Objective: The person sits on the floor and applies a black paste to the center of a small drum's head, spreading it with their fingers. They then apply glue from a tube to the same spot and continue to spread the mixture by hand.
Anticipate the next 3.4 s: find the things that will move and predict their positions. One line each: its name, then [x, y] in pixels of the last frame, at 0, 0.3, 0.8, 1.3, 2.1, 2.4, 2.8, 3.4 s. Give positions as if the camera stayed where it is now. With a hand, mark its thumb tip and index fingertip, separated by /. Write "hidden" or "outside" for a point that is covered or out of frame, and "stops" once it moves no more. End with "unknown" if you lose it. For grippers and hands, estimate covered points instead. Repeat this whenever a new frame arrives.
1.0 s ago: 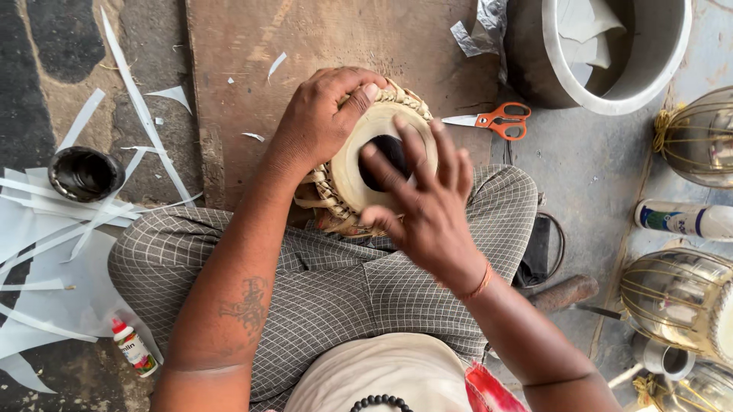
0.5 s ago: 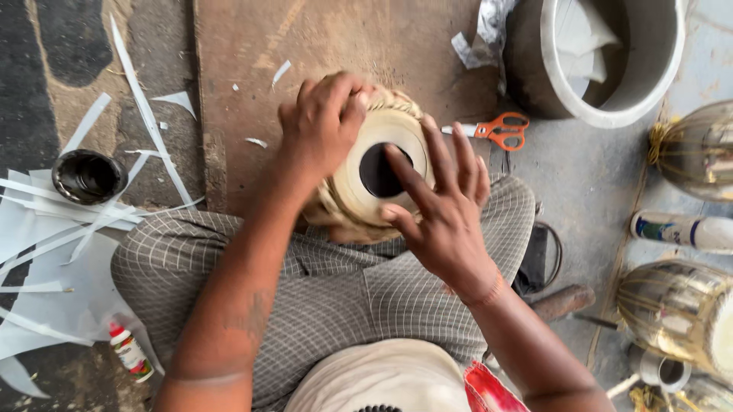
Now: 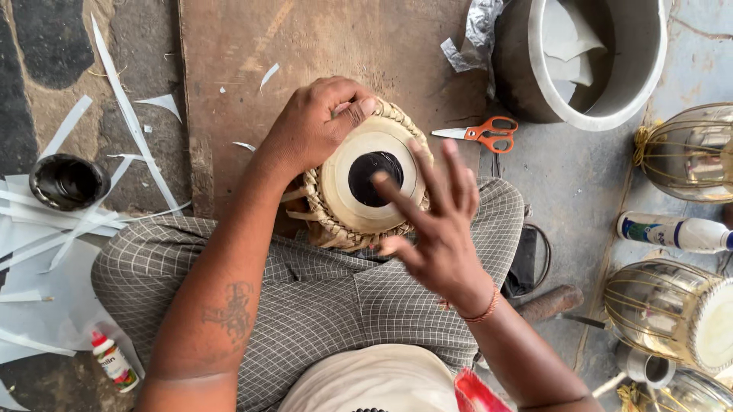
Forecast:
left hand: [374, 105]/[369, 102] [370, 102]/[367, 101] [369, 102]/[364, 97] [371, 99]/[365, 102] [369, 97]/[360, 101] [367, 98]/[353, 107] [366, 96]/[354, 97] [366, 98]/[348, 106]
right hand: [380, 240]/[382, 169] [376, 235]/[380, 168] [375, 251]/[376, 183] [363, 250]/[366, 183] [361, 245]/[368, 180] [365, 238]/[376, 175] [367, 234]/[374, 174] [362, 241]/[370, 177]

